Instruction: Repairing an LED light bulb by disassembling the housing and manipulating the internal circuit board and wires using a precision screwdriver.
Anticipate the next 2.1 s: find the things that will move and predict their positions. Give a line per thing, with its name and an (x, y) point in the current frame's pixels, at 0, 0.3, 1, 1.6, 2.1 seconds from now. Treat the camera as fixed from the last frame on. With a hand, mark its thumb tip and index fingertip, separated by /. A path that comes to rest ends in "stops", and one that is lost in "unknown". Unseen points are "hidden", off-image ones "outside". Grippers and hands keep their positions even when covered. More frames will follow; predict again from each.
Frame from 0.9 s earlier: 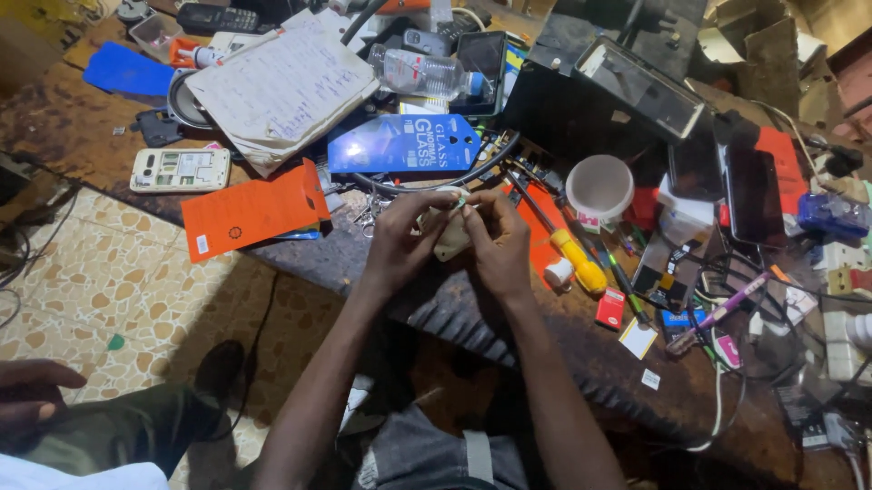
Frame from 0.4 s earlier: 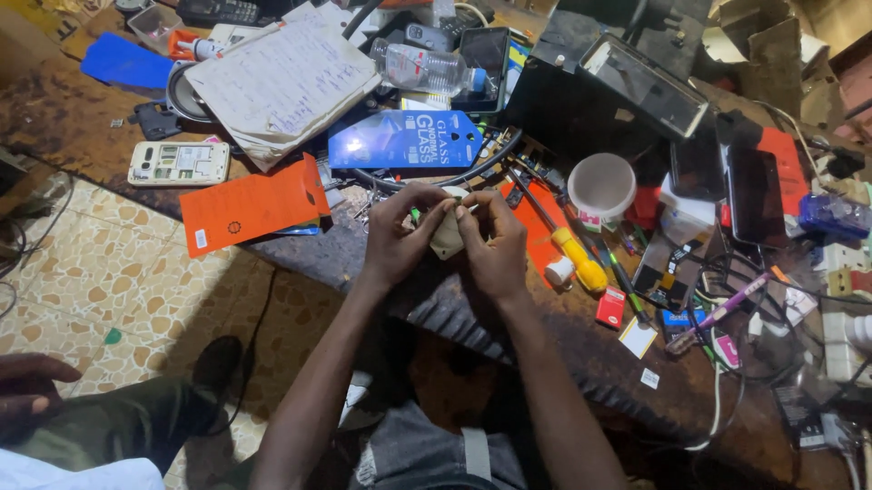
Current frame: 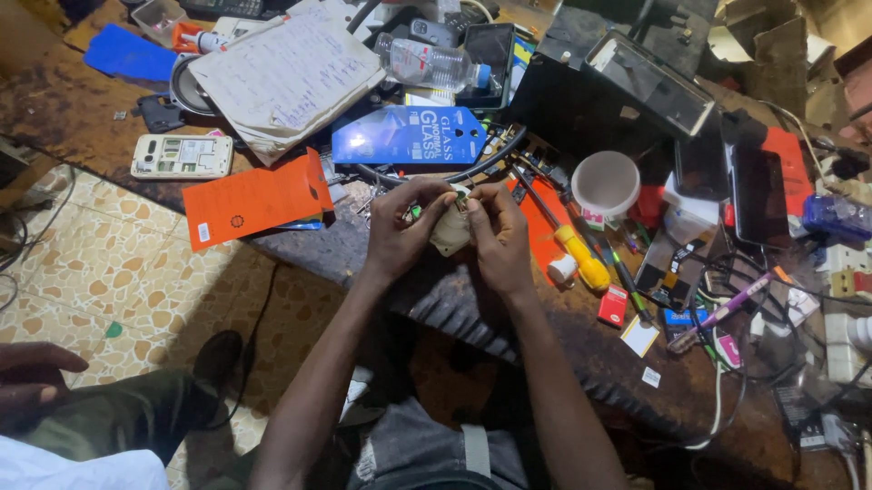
left hand: (459, 194)/(458, 187) (458, 193)/(459, 181) (453, 191)/(458, 182) (457, 209)/(462, 202) (463, 213)/(462, 198)
right hand: (474, 197)/(467, 197) (460, 207)/(461, 201) (474, 200)/(465, 201) (460, 216)/(465, 198) (470, 208)/(468, 191)

